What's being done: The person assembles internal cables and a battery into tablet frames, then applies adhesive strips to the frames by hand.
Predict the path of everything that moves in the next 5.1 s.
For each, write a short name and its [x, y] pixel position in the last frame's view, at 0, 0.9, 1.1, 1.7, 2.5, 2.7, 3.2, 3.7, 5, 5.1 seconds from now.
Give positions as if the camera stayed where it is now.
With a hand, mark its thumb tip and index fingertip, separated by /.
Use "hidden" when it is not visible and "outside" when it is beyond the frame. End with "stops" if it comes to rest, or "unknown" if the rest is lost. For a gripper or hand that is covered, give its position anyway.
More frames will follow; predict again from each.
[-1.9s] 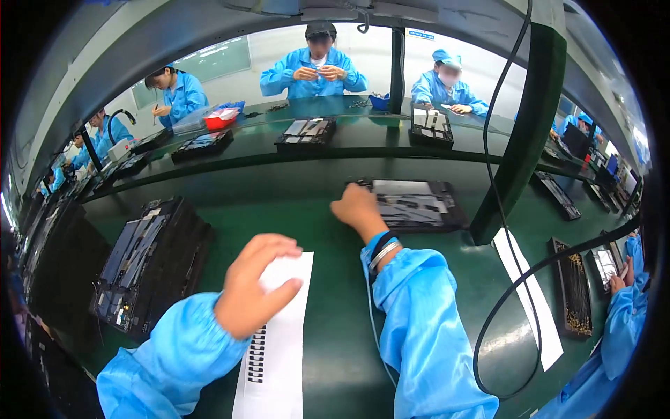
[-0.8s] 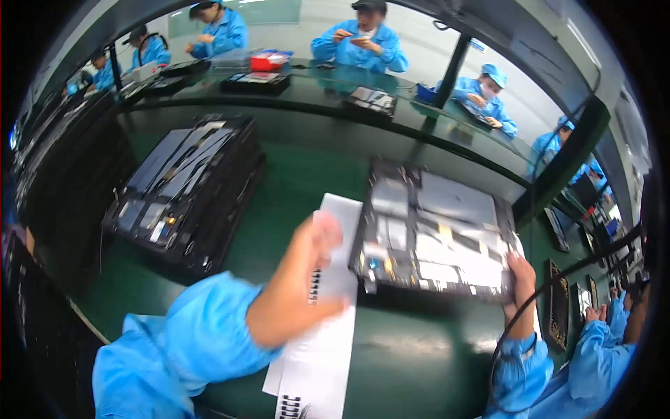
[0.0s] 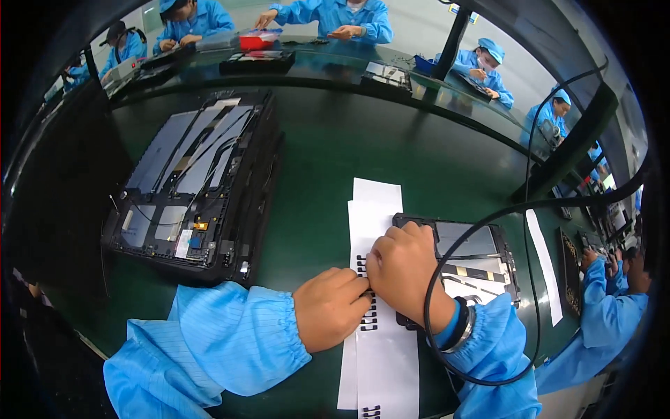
black tablet frame with battery and cables: [459, 267] [459, 267] [459, 267] [459, 267] [447, 260] [450, 259] [452, 259] [452, 261] [454, 274] [454, 274]
left hand: [355, 309]/[364, 301] [346, 318]/[359, 300] [346, 318]/[359, 299] [349, 326]/[367, 311] [426, 344]/[425, 335] [432, 346]/[430, 336] [453, 339]/[456, 323] [440, 344]/[441, 331] [363, 401]/[394, 362] [355, 398]/[387, 358]
right hand: [375, 256]/[382, 261] [374, 258]/[380, 260] [366, 260]/[370, 260] [479, 288]/[480, 284] [467, 328]/[471, 323] [464, 328]/[468, 322] [469, 336]/[473, 321] [461, 336]/[469, 322] [381, 418]/outside [371, 415]/[383, 414]

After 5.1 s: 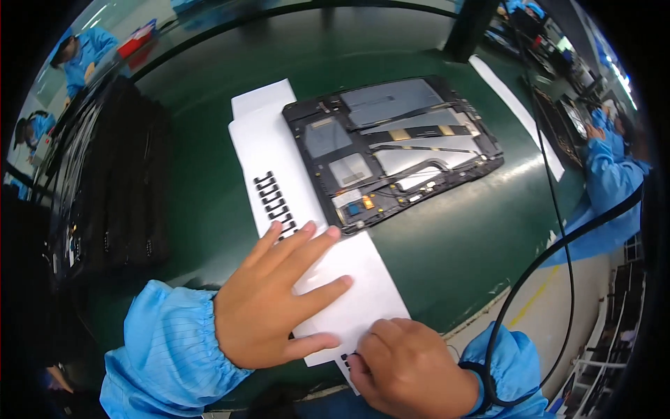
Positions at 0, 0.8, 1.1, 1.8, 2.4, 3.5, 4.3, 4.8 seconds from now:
black tablet frame with battery and cables: [392, 149] [422, 132] [408, 131] [418, 126] [419, 126] [404, 140] [89, 90] [82, 196]
left hand: [332, 346]/[350, 286] [431, 252]/[451, 214] [440, 234]/[450, 212] [481, 202]/[481, 188] [479, 203]/[479, 180] [318, 249]/[289, 162] [114, 338]/[32, 291] [125, 290]/[77, 283]
right hand: [360, 363]/[373, 360] [515, 166]/[515, 166] [492, 183]/[495, 179] [490, 188]/[494, 182] [490, 190]/[492, 176] [471, 172]/[481, 135] outside [105, 67]/[115, 74]

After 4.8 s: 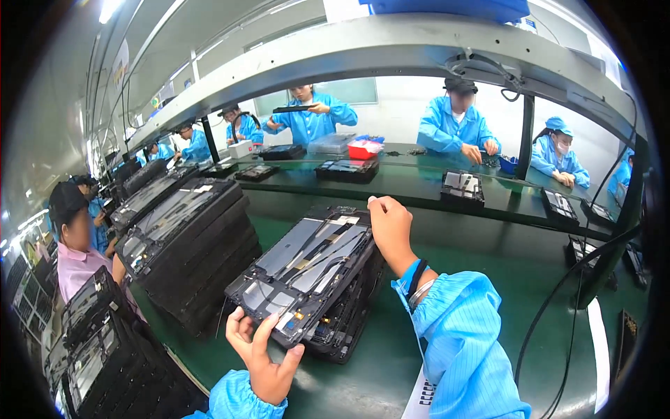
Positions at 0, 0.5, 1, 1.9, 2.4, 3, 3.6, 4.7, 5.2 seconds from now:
small stack of black tablet frames: [588, 255] [588, 255] [588, 255] [588, 255] [588, 255] [588, 255] [552, 255] [513, 250] [530, 242]
left hand: [299, 348]/[274, 318] [304, 356]/[276, 322] [251, 302]/[244, 277] [253, 257]/[282, 261] [259, 256]/[289, 261] [204, 270]/[185, 248] [493, 333]/[503, 299] [478, 242]/[463, 235] [484, 248]/[461, 214]
right hand: [371, 200]/[372, 208] [331, 274]/[339, 249] [344, 257]/[379, 241] [348, 267]/[373, 248] [353, 269]/[374, 249] [495, 288]/[504, 272] [548, 265]/[559, 263] [537, 245]/[543, 261] [566, 256]/[560, 252]

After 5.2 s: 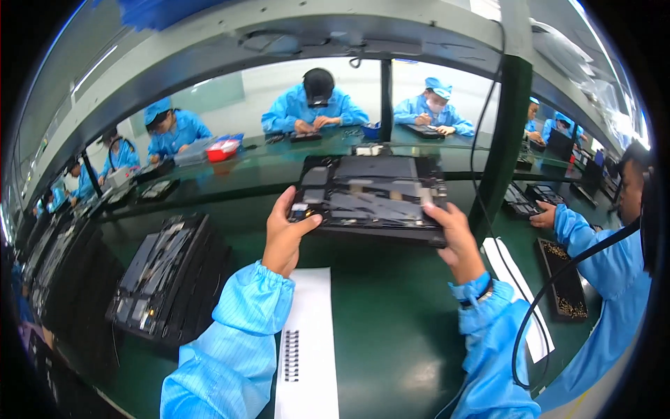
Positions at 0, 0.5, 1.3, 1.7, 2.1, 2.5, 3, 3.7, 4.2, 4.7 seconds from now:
small stack of black tablet frames: [368, 197] [395, 319] [368, 324] [368, 324] [368, 324] [380, 319] [371, 320] stops
left hand: [319, 216]/[294, 188] [303, 416]/[308, 391] [302, 393]/[307, 370] [298, 392]/[303, 368] [289, 395]/[297, 373] [351, 399]/[365, 393] [347, 404]/[358, 394] [368, 392]/[378, 379] [369, 388]/[376, 378] [356, 394]/[361, 390]
right hand: [430, 202]/[426, 200] [470, 311]/[471, 298] [309, 335]/[319, 337] [305, 332]/[313, 332] [354, 344]/[358, 343] [399, 375]/[400, 370] [400, 376]/[402, 371] [404, 380]/[408, 371] [405, 379]/[402, 368] [400, 383]/[398, 367]

